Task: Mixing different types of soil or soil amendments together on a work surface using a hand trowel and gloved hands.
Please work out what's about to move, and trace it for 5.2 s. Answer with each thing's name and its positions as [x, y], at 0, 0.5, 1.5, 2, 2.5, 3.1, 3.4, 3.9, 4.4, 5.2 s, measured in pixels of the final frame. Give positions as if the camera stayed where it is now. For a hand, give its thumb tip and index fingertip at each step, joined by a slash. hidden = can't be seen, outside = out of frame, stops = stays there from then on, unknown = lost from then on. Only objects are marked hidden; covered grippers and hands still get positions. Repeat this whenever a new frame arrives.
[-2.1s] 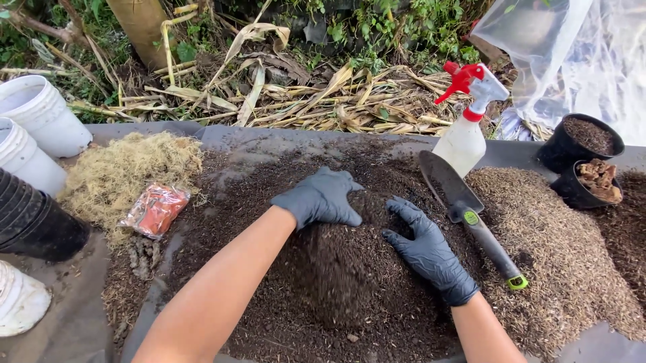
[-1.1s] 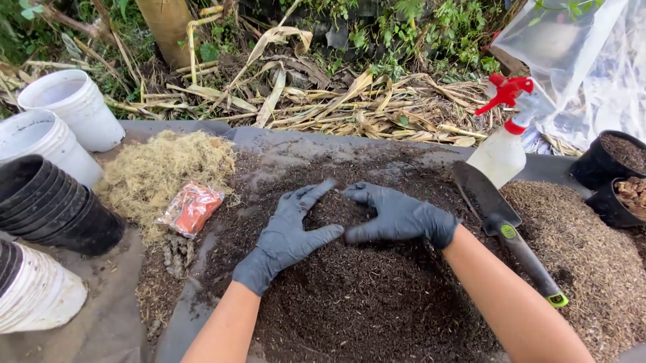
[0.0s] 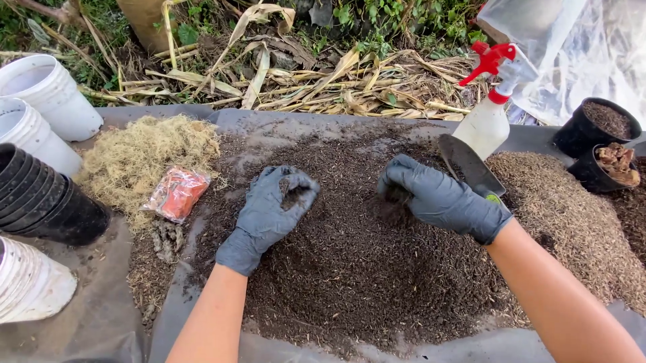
left hand: [315, 196]/[317, 193] [313, 226]/[328, 192] [307, 190]/[320, 173] [295, 181]/[307, 167] [258, 165]/[264, 153] [282, 187]/[273, 166] [307, 217]/[262, 178] [366, 208]/[358, 157] [295, 224]/[306, 201] [324, 206]/[322, 189]
right hand: [401, 195]/[378, 185] [360, 268]/[338, 246] [327, 308]/[301, 310] [355, 221]/[336, 195] [294, 249]/[262, 259] [423, 215]/[417, 181] [438, 237]/[464, 202] [369, 198]/[367, 168] [415, 223]/[387, 208] [391, 207]/[383, 194]

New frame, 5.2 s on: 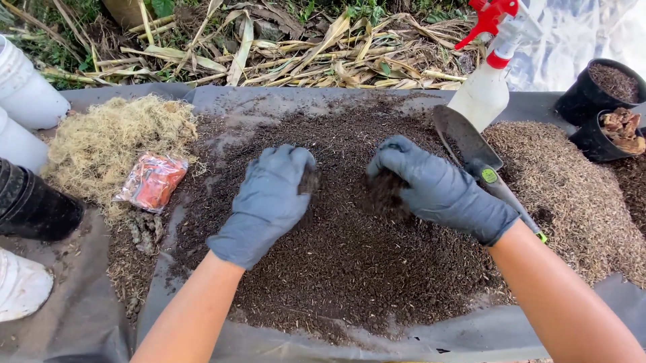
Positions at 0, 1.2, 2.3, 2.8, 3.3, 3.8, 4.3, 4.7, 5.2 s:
left hand: [310, 188]/[307, 169] [249, 188]/[250, 160] [259, 147]/[253, 134] [358, 136]/[336, 114] [309, 203]/[314, 158] [280, 179]/[279, 153] [278, 171]/[284, 149] [283, 175]/[285, 152] [283, 175]/[288, 155]
right hand: [380, 186]/[372, 172] [337, 255]/[316, 231] [374, 146]/[371, 124] [335, 149]/[332, 124] [376, 213]/[344, 174] [386, 163]/[383, 144] [314, 230]/[299, 196] [385, 183]/[336, 173] [310, 169]/[308, 151]

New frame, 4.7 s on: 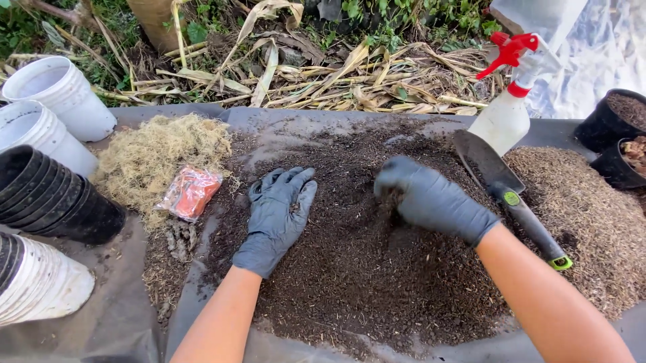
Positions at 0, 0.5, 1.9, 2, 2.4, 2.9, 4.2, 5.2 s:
pile of dark soil mix: [363, 242] [368, 238] [378, 236] [373, 239] [371, 232] [376, 233] [373, 234] [367, 232]
left hand: [314, 191]/[315, 170] [314, 191]/[318, 172] [376, 213]/[359, 148] [376, 238]/[344, 163] [353, 235]/[347, 188] [325, 207]/[318, 197] [324, 200]/[315, 175] [300, 215]/[277, 183]
right hand: [412, 201]/[365, 190] [342, 186]/[339, 169] [396, 194]/[404, 147] [395, 222]/[403, 162] [400, 224]/[399, 182] [448, 178]/[457, 180] [369, 267]/[350, 233] [409, 209]/[402, 180]

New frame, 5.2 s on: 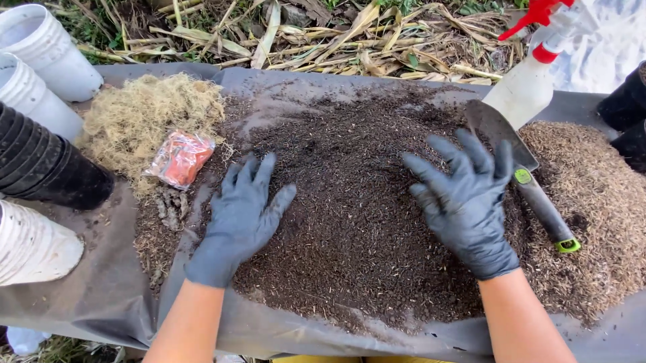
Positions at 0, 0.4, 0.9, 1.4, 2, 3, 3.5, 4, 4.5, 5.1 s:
hand trowel with grey and green handle: [519, 169] [519, 169] [519, 169] [519, 169] [519, 169] [516, 155] [481, 144] [463, 150] [430, 132] [391, 105]
left hand: [293, 187]/[270, 152] [290, 224]/[235, 188] [289, 139]/[274, 111] [362, 173]/[339, 120] [315, 178]/[323, 143] [292, 147]/[293, 132] [293, 145]/[295, 133] [290, 136]/[289, 123] [268, 139]/[278, 120] [271, 139]/[276, 117]
right hand: [410, 183]/[405, 152] [461, 160]/[456, 133] [449, 165]/[441, 141] [389, 183]/[412, 127] [385, 168]/[385, 133] [503, 160]/[531, 163] [475, 152]/[480, 127] [462, 161]/[464, 139] [423, 143]/[411, 110] [382, 114]/[376, 101]

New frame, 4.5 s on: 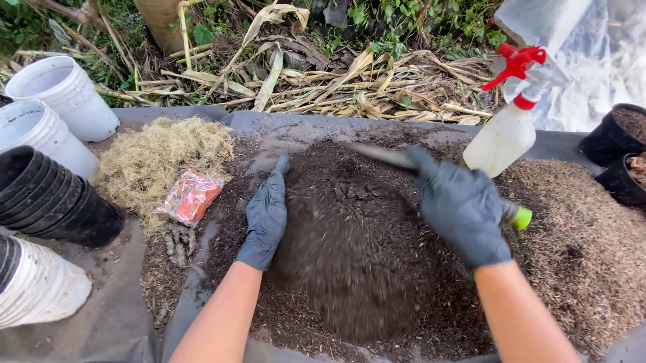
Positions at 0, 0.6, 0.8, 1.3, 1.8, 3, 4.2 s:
hand trowel with grey and green handle: [429, 171] [389, 145] [369, 149] [458, 199] [501, 211] [438, 254] [417, 323]
pile of dark soil mix: [358, 242] [366, 246] [366, 243] [376, 253] [373, 252] [373, 249] [379, 249]
left hand: [276, 176]/[286, 158] [279, 176]/[284, 156] [276, 175]/[274, 154] [305, 187]/[298, 165] [305, 187]/[306, 172] [289, 194]/[305, 172] [285, 194]/[304, 173]
right hand: [423, 181]/[411, 151] [383, 153]/[376, 141] [372, 161]/[352, 146] [455, 203]/[432, 181] [498, 219]/[495, 181] [440, 261]/[425, 233] [395, 341]/[398, 293]

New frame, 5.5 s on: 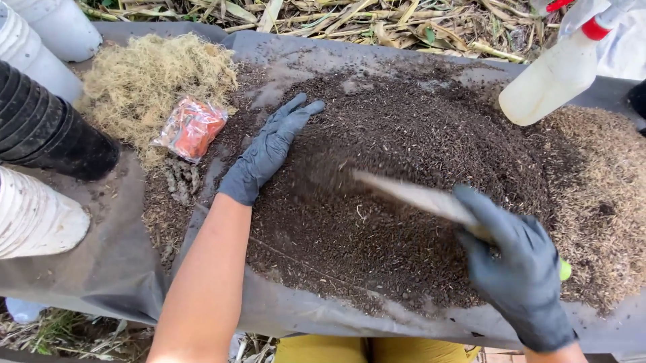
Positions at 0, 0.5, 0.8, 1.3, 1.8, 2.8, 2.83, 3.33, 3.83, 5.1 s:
hand trowel with grey and green handle: [464, 216] [456, 257] [481, 197] [538, 309] [550, 203] [580, 179] [594, 178] [549, 177] [491, 167] [543, 149]
left hand: [303, 118]/[321, 104] [307, 121]/[321, 103] [306, 122]/[320, 104] [309, 123]/[322, 106] [313, 119]/[325, 102] [315, 121]/[326, 102] [315, 121]/[326, 101] [309, 122]/[316, 102] [319, 126]/[322, 103] [306, 98]/[297, 77]
right hand: [456, 227]/[459, 192] [483, 263]/[438, 232] [498, 202]/[475, 173] [560, 309]/[524, 285] [556, 207]/[543, 186] [575, 187]/[591, 157] [582, 186]/[604, 153] [538, 183]/[554, 154] [499, 178]/[471, 153] [538, 162]/[543, 128]

